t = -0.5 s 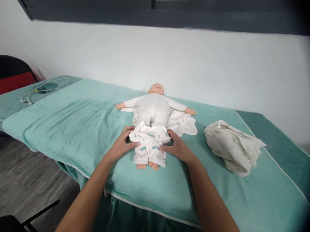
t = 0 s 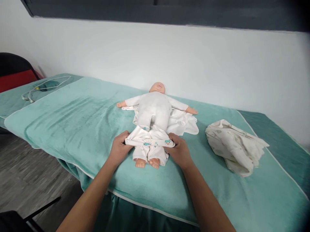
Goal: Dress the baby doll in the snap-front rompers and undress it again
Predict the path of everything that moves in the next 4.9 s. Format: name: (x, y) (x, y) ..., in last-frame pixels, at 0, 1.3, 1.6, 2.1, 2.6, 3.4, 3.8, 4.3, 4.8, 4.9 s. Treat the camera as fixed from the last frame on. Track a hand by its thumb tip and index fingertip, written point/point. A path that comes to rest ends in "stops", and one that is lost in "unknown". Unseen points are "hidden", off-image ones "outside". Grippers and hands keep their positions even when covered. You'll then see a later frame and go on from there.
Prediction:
white baby pants with teal print: (150, 143) (149, 154) (139, 172) (131, 200) hidden (152, 152) (135, 134) (129, 135) (129, 130) (129, 130)
baby doll with white cloth body: (155, 110) (155, 110) (155, 110) (155, 110) (155, 110) (155, 110) (155, 110) (155, 110) (153, 93) (148, 89)
left hand: (136, 141)/(129, 146) (136, 159)/(142, 154) (93, 229)/(123, 207) unknown
right hand: (164, 143)/(170, 146) (160, 162)/(168, 160) (170, 218)/(184, 199) unknown

